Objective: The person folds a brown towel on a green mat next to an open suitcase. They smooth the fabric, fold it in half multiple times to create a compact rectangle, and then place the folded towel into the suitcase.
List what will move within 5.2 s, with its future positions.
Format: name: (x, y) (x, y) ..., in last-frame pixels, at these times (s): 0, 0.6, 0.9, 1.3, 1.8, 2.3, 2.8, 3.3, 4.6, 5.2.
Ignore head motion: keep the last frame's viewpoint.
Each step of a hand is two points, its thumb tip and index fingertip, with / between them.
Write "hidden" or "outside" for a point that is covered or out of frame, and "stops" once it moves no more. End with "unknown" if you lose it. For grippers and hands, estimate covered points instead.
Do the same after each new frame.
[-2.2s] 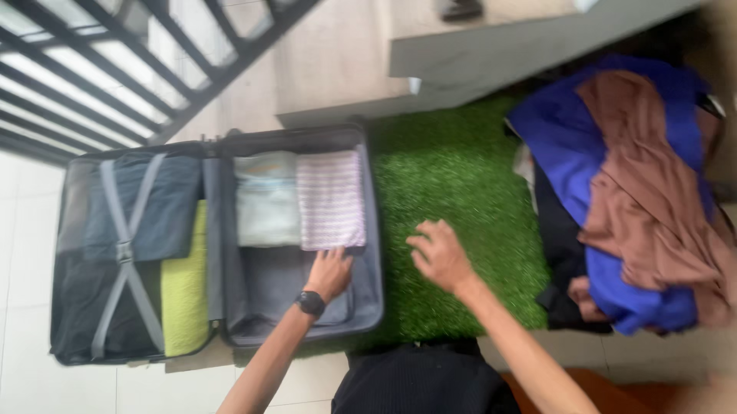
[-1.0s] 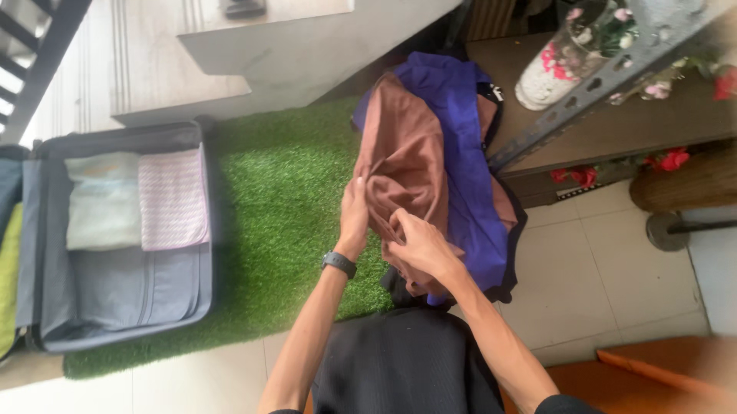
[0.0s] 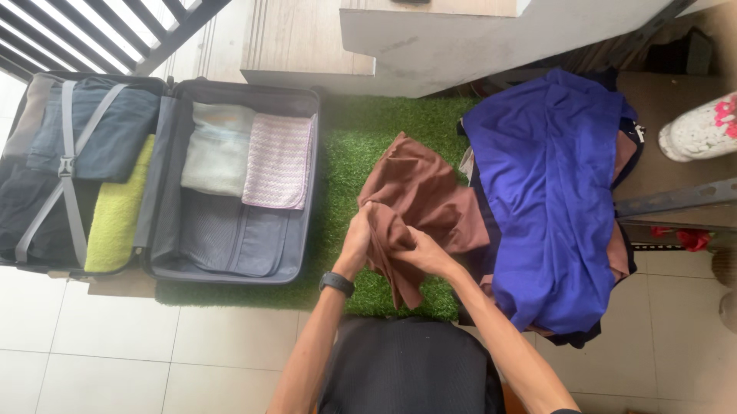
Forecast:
brown towel: (417, 213) (392, 215) (383, 190) (435, 92) (436, 130) (375, 176) (374, 214) (374, 210) (421, 82) (401, 185)
left hand: (365, 204)/(378, 208) (357, 210)/(338, 190) (413, 228)/(396, 195) (377, 139)/(373, 130) (367, 169)/(368, 173) (360, 255)/(360, 246) (336, 296)/(345, 277) (340, 266)/(345, 260) (290, 128)/(273, 105) (331, 247)/(308, 219)
right hand: (390, 253)/(391, 229) (442, 222)/(451, 213) (434, 172)/(429, 166) (486, 42)/(475, 34) (408, 189)/(413, 171) (407, 207)/(404, 216) (425, 220)/(429, 217) (415, 227)/(433, 218) (539, 168)/(547, 148) (471, 261)/(475, 251)

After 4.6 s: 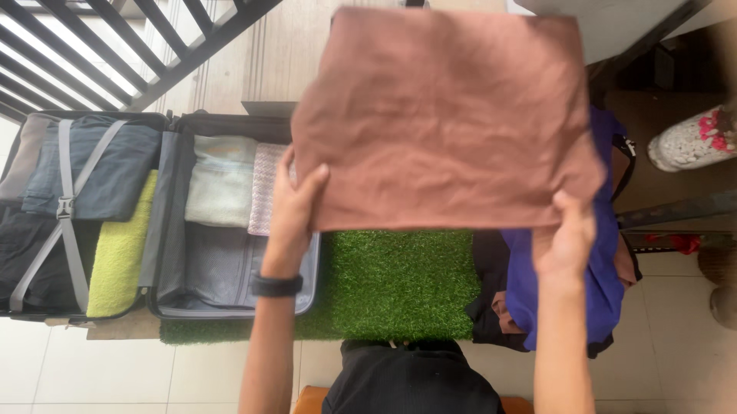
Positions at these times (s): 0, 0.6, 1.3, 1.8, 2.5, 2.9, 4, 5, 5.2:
brown towel: (447, 121) (414, 212) (420, 246) (414, 295) (415, 290) (415, 239) (402, 218) (416, 239) (417, 215)
left hand: (325, 169)/(300, 144) (350, 277)/(324, 250) (333, 320)/(336, 317) (323, 397)/(330, 389) (317, 379)/(328, 376) (320, 246)/(330, 232) (341, 278)/(326, 277) (339, 292)/(345, 292) (297, 288)/(307, 286)
right hand: (560, 198)/(565, 178) (487, 284)/(489, 273) (509, 340)/(510, 327) outside/(502, 413) (541, 366)/(538, 349) (537, 229)/(533, 223) (466, 272)/(476, 264) (522, 175)/(524, 168) (490, 97)/(484, 94)

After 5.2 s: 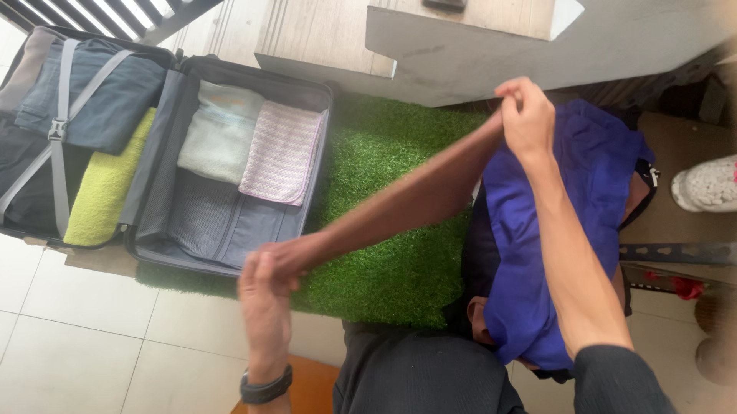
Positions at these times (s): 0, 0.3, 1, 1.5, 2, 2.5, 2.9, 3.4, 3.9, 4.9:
brown towel: (403, 205) (352, 172) (382, 208) (388, 206) (387, 200) (391, 197) (389, 196) (386, 199) stops
left hand: (264, 256)/(274, 256) (226, 266)/(229, 278) (401, 292)/(395, 277) (319, 263)/(303, 259) (323, 256)/(323, 261) (334, 262)/(328, 257) (340, 244)/(337, 256) (338, 236)/(333, 239) (329, 257)/(321, 249) (333, 239)/(332, 242)
right hand: (510, 92)/(504, 87) (453, 36)/(446, 31) (451, 160)/(455, 151) (419, 282)/(434, 276) (422, 295)/(425, 283) (438, 273)/(440, 276) (434, 277)/(436, 275) (423, 288)/(432, 282) (431, 289)/(437, 287) (431, 296)/(436, 291)

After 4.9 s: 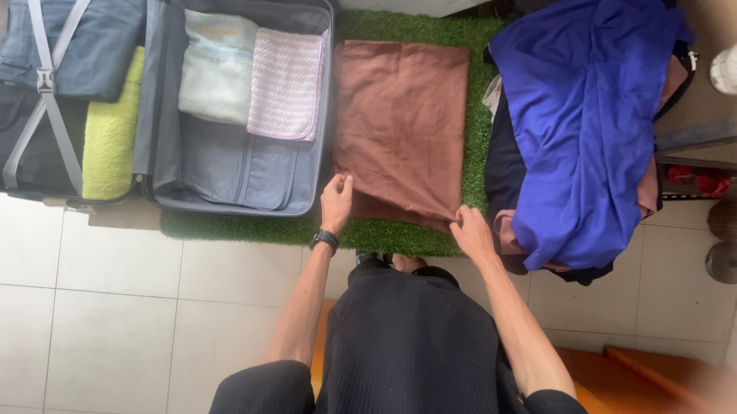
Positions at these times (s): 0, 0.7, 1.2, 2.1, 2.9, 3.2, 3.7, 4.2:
brown towel: (401, 132) (400, 132) (395, 148) (400, 160) (390, 157) (396, 152) stops
left hand: (349, 177)/(348, 182) (344, 194)/(344, 198) (335, 220)/(332, 227) (377, 184)/(371, 161) (353, 132)/(331, 121) (352, 130)/(341, 126) (346, 121)/(341, 131) (343, 124)/(340, 130)
right hand: (455, 225)/(460, 219) (454, 227)/(461, 221) (456, 244)/(451, 231) (446, 181)/(450, 178) (414, 80)/(420, 70) (352, 79)/(353, 68) (349, 79)/(347, 70) (347, 70)/(345, 62)

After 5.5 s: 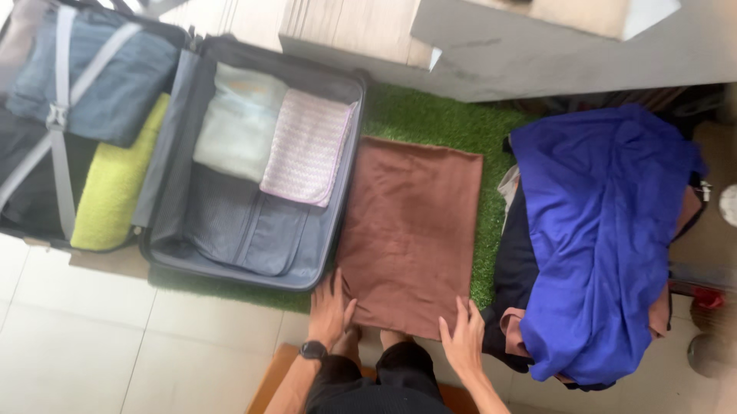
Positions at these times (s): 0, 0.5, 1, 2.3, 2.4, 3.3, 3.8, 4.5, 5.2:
brown towel: (409, 236) (414, 250) (415, 250) (413, 248) (413, 248) (412, 254) (423, 251) stops
left hand: (355, 301)/(336, 269) (333, 300)/(328, 294) (340, 313)/(336, 311) (344, 285)/(336, 285) (343, 286)/(336, 286) (357, 228)/(347, 220) (389, 168)/(377, 161) (382, 154)/(378, 156) (374, 155)/(373, 151)
right hand: (441, 322)/(461, 300) (460, 334)/(466, 334) (457, 341)/(465, 340) (458, 317)/(473, 314) (459, 313)/(474, 310) (476, 204)/(481, 208) (484, 177)/(485, 181) (482, 171)/(484, 173) (483, 170)/(495, 167)

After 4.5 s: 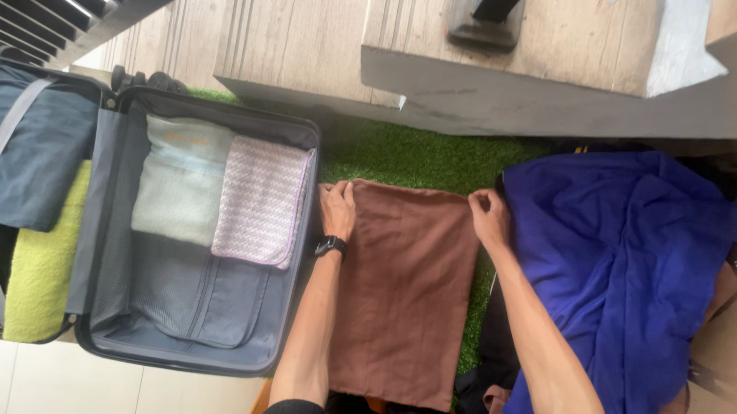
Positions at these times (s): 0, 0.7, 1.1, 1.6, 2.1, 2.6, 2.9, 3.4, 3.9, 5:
left hand: (350, 184)/(347, 183) (341, 184)/(341, 177) (392, 225)/(383, 187) (349, 198)/(333, 184) (339, 193)/(333, 195) (389, 214)/(388, 181) (392, 204)/(380, 170) (369, 258)/(352, 221) (341, 358)/(337, 323) (309, 362)/(299, 350)
right hand: (472, 197)/(475, 197) (472, 197)/(488, 191) (415, 241)/(435, 204) (403, 243)/(421, 202) (406, 234)/(422, 203) (398, 227)/(405, 195) (437, 217)/(461, 186) (433, 257)/(453, 228) (414, 351)/(431, 321) (440, 392)/(452, 380)

